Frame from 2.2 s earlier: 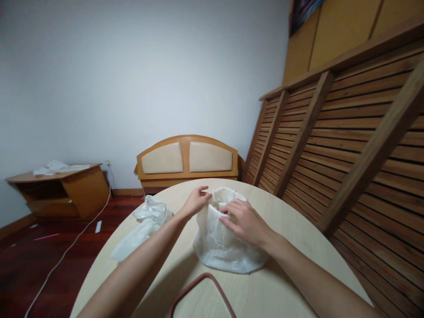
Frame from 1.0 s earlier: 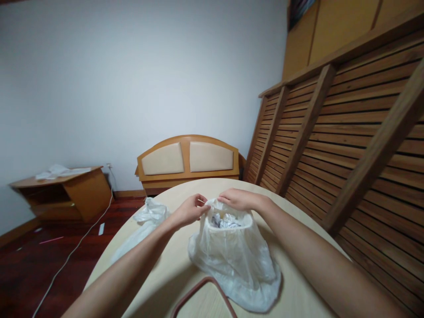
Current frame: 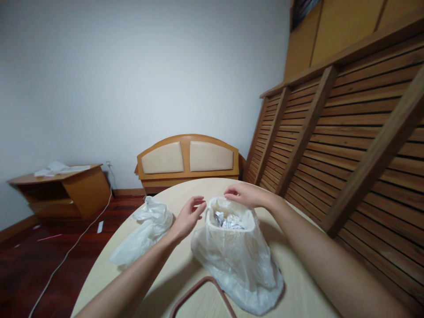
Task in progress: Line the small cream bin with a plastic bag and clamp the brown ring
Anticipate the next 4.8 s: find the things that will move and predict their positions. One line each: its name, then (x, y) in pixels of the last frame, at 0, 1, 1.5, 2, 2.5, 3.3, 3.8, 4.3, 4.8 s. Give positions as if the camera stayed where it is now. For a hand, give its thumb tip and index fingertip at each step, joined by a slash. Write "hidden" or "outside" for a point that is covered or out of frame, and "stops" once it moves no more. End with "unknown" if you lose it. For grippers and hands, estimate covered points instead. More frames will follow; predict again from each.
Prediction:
brown plastic ring: (203, 302) (203, 302) (203, 302) (205, 311) (193, 258) (225, 224) (225, 228) (220, 230) (219, 232)
small cream bin: (229, 233) (233, 235) (227, 227) (224, 229) (221, 244) (228, 245) (224, 256) stops
white plastic liner bag: (235, 255) (240, 262) (235, 251) (228, 247) (228, 266) (232, 272) (230, 283) stops
left hand: (208, 203)/(206, 201) (229, 245)/(208, 194) (229, 246)/(204, 202) (198, 304)/(192, 297) (195, 226)/(192, 231) (221, 204)/(217, 207) (221, 207)/(218, 209) (220, 208)/(216, 211) (220, 209)/(215, 212)
right hand: (224, 197)/(224, 200) (251, 243)/(253, 195) (237, 244)/(235, 202) (232, 233)/(237, 200) (231, 245)/(235, 240) (242, 240)/(235, 217) (242, 242)/(234, 228) (212, 243)/(216, 209) (208, 250)/(216, 208)

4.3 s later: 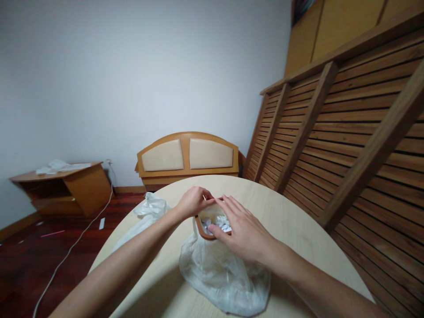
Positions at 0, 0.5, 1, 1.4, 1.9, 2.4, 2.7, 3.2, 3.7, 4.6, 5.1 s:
brown plastic ring: (216, 219) (215, 221) (222, 219) (217, 209) (200, 175) (191, 165) (172, 159) (163, 175) (158, 179) stops
small cream bin: (218, 240) (218, 240) (222, 238) (220, 232) (204, 197) (194, 185) (175, 177) (168, 187) (160, 191) stops
white plastic liner bag: (224, 267) (224, 267) (227, 264) (230, 255) (218, 203) (204, 187) (185, 178) (177, 185) (169, 190) stops
left hand: (216, 200)/(213, 203) (217, 200)/(213, 204) (224, 211)/(223, 215) (222, 228)/(215, 234) (205, 182)/(200, 185) (194, 169)/(191, 172) (178, 168)/(178, 169) (173, 182)/(171, 175) (212, 232)/(210, 219) unknown
right hand: (208, 229)/(212, 200) (204, 237)/(213, 199) (224, 211)/(226, 191) (246, 223)/(245, 223) (262, 198)/(259, 197) (246, 212)/(250, 201) (243, 210)/(245, 202) (239, 214)/(240, 208) (222, 224)/(223, 214) (220, 235)/(219, 220) (221, 237)/(219, 220)

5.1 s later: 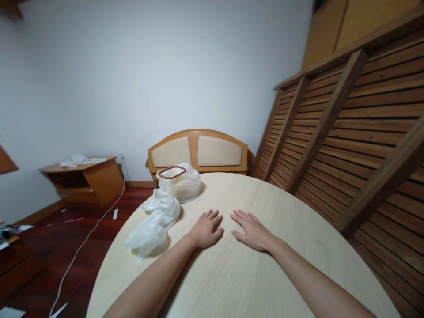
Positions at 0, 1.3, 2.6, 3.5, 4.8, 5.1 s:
brown plastic ring: (172, 172) (172, 172) (171, 172) (210, 183) (232, 210) (228, 209)
small cream bin: (174, 184) (174, 184) (177, 184) (213, 197) (233, 229) (229, 229)
white plastic liner bag: (182, 184) (182, 184) (185, 184) (222, 198) (247, 242) (243, 242)
left hand: (223, 231)/(224, 217) (219, 232)/(220, 219) (174, 177)/(174, 175) (214, 192)/(215, 194) (229, 234)/(232, 188) (226, 234)/(220, 182)

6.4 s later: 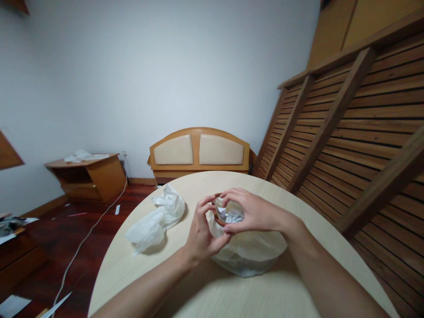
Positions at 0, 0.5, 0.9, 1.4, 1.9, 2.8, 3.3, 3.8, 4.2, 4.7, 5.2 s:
brown plastic ring: (230, 209) (227, 202) (229, 203) (229, 202) (230, 202) (240, 209) (244, 212) (243, 211) (242, 211) (241, 210) (231, 200)
small cream bin: (229, 229) (226, 223) (229, 224) (229, 223) (230, 222) (239, 228) (243, 232) (242, 232) (241, 231) (240, 231) (231, 221)
white plastic liner bag: (244, 242) (240, 233) (242, 233) (244, 233) (244, 233) (253, 241) (257, 247) (256, 246) (254, 245) (254, 245) (244, 233)
left hand: (229, 230)/(218, 207) (221, 220)/(225, 216) (218, 215)/(221, 217) (224, 216)/(226, 215) (225, 215)/(226, 215) (234, 227)/(236, 226) (240, 234)/(242, 232) (239, 232)/(241, 230) (238, 232)/(240, 230) (238, 232)/(240, 230) (225, 217)/(228, 216)
right hand: (225, 232)/(221, 212) (227, 220)/(226, 222) (246, 217)/(243, 216) (248, 214)/(247, 217) (249, 212)/(248, 217) (247, 195)/(246, 199) (250, 194)/(249, 199) (249, 192)/(249, 197) (247, 191)/(246, 195) (246, 190)/(244, 192) (244, 191)/(240, 191)

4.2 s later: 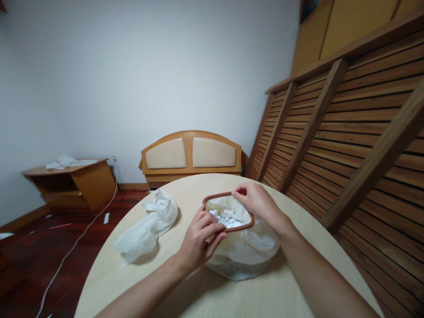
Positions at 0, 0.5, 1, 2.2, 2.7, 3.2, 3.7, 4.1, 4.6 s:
brown plastic ring: (229, 212) (228, 211) (218, 203) (218, 207) (217, 207) (218, 207) (218, 206) (219, 206) (222, 211)
small cream bin: (228, 232) (227, 232) (218, 223) (219, 229) (218, 230) (219, 230) (219, 231) (219, 231) (222, 234)
white plastic liner bag: (240, 245) (240, 245) (230, 234) (225, 240) (225, 241) (226, 241) (226, 241) (226, 242) (227, 247)
left hand: (224, 233)/(227, 231) (224, 233)/(227, 231) (212, 219)/(215, 218) (211, 225)/(214, 225) (211, 226)/(214, 225) (211, 224)/(214, 223) (212, 225)/(214, 223) (213, 226)/(215, 224) (210, 232)/(215, 231)
right hand: (234, 193)/(233, 196) (233, 192)/(232, 194) (230, 193)/(227, 193) (230, 219)/(234, 199) (232, 220)/(230, 213) (233, 218)/(233, 220) (233, 219)/(234, 219) (234, 219)/(235, 220) (242, 218)/(241, 219)

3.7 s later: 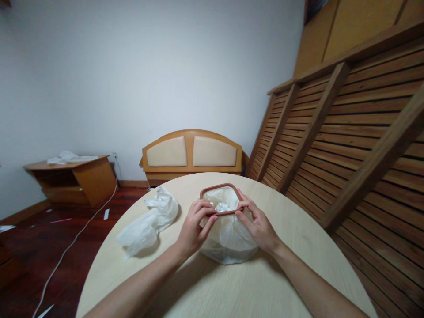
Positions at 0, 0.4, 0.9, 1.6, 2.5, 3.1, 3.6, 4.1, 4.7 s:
brown plastic ring: (221, 200) (222, 199) (225, 204) (225, 208) (223, 205) (224, 204) (226, 203) (237, 194) (259, 198)
white plastic liner bag: (229, 231) (229, 231) (229, 236) (225, 241) (224, 240) (224, 240) (225, 240) (225, 238) (220, 228)
left hand: (215, 217)/(218, 215) (216, 217)/(218, 215) (214, 222)/(218, 221) (215, 221)/(220, 219) (220, 223)/(223, 218) (216, 220)/(222, 216) (216, 222)/(222, 216) (216, 221)/(216, 216) (214, 214)/(214, 212)
right hand: (235, 212)/(235, 212) (236, 211)/(237, 213) (243, 210)/(243, 212) (239, 225)/(234, 225) (238, 221)/(233, 221) (243, 219)/(238, 221) (241, 222)/(239, 220) (249, 213)/(249, 213) (257, 205)/(257, 206)

